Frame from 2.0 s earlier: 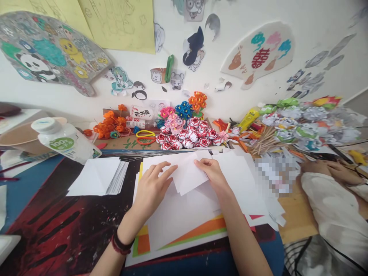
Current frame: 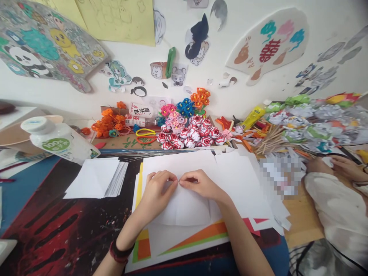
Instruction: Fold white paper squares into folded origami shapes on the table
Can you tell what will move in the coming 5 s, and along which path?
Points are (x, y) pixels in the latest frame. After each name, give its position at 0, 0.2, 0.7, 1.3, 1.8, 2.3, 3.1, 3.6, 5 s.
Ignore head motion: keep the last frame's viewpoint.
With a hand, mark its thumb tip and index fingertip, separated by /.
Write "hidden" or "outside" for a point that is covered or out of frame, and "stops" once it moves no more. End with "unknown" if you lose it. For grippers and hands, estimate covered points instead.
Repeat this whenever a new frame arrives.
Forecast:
white folded paper square: (183, 203) (184, 203) (183, 204) (183, 205) (174, 186) (169, 180) (169, 180) (167, 183) (195, 183)
left hand: (175, 182)/(177, 185) (177, 182)/(177, 185) (177, 181)/(177, 185) (175, 179)/(176, 183) (163, 173)/(159, 171) (159, 168)/(155, 175) (157, 180)/(150, 197) (155, 189)/(150, 201) (178, 181)/(176, 187)
right hand: (181, 182)/(178, 188) (181, 183)/(179, 188) (181, 182)/(180, 187) (180, 180)/(179, 184) (186, 167)/(187, 166) (184, 165)/(189, 170) (185, 167)/(186, 173) (186, 167)/(187, 173) (189, 161)/(194, 165)

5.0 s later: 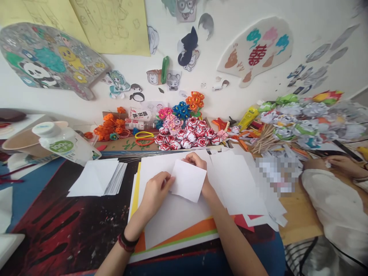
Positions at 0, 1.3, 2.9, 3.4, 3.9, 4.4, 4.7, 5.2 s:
white folded paper square: (188, 180) (172, 169) hidden (93, 178) stops
white folded paper square: hidden hidden (192, 197) (192, 197) (192, 197) (194, 183) (194, 187) (180, 159)
left hand: (173, 178)/(171, 185) (158, 173)/(156, 175) unknown
right hand: (183, 160)/(188, 163) (185, 166)/(188, 170) (173, 177)/(167, 178) (175, 177)/(169, 177) (207, 158)/(204, 153) (200, 163)/(196, 159) (200, 160)/(197, 157) (189, 171)/(183, 165)

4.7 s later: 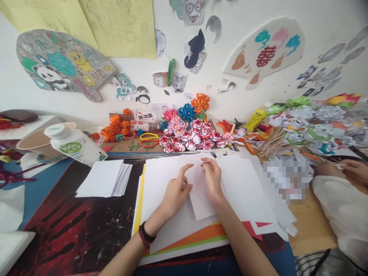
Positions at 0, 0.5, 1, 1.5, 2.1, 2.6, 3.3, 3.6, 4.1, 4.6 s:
white folded paper square: (200, 192) (186, 163) (183, 166) (183, 175) stops
left hand: (190, 186)/(190, 165) (178, 171)/(171, 154) (179, 172)/(177, 164) (178, 173)/(178, 168) (176, 174)/(173, 171) (177, 174)/(172, 171) (177, 174)/(175, 172) stops
right hand: (205, 164)/(202, 160) (194, 175)/(189, 169) (192, 172)/(194, 156) (190, 172)/(188, 170) (191, 171)/(189, 170) (192, 169)/(191, 176) (191, 170)/(191, 176) (192, 169)/(192, 176) (193, 169)/(194, 177) (193, 169)/(195, 178)

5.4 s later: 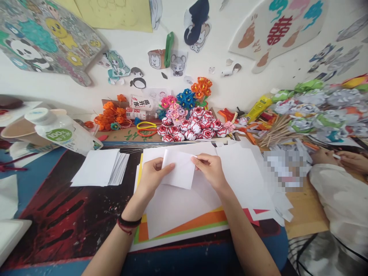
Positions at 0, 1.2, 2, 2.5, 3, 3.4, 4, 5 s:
white folded paper square: (179, 169) (179, 167) (180, 169) (177, 171) (176, 174) (178, 178) (179, 177) (184, 168)
left hand: (176, 164)/(173, 166) (175, 164)/(173, 165) (170, 162)/(166, 164) (166, 160)/(164, 162) (163, 158)/(164, 160) (163, 159)/(162, 165) (164, 158)/(161, 168) (169, 162)/(164, 172)
right hand: (193, 158)/(193, 166) (186, 165)/(186, 168) (187, 166)/(189, 169) (185, 169)/(186, 172) (184, 171)/(186, 175) (185, 174)/(188, 177) (186, 172)/(191, 177) (192, 163)/(197, 170)

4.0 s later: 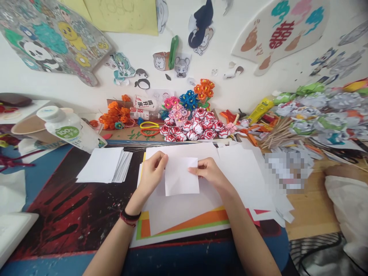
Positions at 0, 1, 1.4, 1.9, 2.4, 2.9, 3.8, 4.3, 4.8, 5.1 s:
white folded paper square: (182, 176) (187, 167) (189, 165) (190, 164) (192, 162) (191, 163) (196, 159) (194, 158) (185, 168) (191, 180)
left hand: (167, 157)/(164, 167) (172, 160)/(167, 171) (172, 160)/(167, 171) (172, 161)/(167, 172) (173, 161)/(172, 171) (174, 163)/(168, 173) (178, 165)/(174, 173) (175, 162)/(175, 169) (166, 162)/(166, 168) (174, 170)/(174, 174)
right hand: (189, 170)/(193, 176) (195, 162)/(199, 169) (197, 160)/(203, 168) (198, 159)/(204, 167) (202, 158)/(206, 165) (200, 159)/(205, 167) (205, 156)/(208, 161) (203, 157)/(204, 162) (197, 160)/(195, 159) (192, 165)/(192, 167)

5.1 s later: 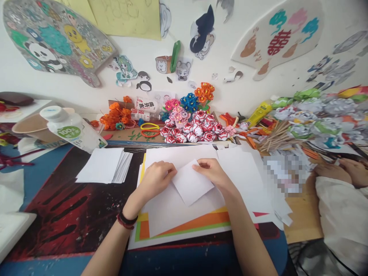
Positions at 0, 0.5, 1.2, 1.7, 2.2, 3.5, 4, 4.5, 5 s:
white folded paper square: (191, 182) (188, 192) (199, 184) (199, 176) (181, 189) (173, 180) (182, 194) (164, 161) (184, 183)
left hand: (174, 171)/(175, 175) (180, 173)/(182, 177) (179, 176)/(179, 180) (177, 167)/(178, 171) (177, 167)/(173, 174) (167, 159)/(164, 168) (181, 169)/(177, 178) (148, 149)/(148, 157) (174, 168)/(175, 169)
right hand: (193, 167)/(192, 169) (186, 171)/(190, 176) (198, 164)/(200, 167) (204, 158)/(205, 160) (190, 174)/(189, 176) (195, 161)/(193, 167) (187, 175)/(188, 180) (193, 164)/(190, 167) (190, 168)/(191, 173)

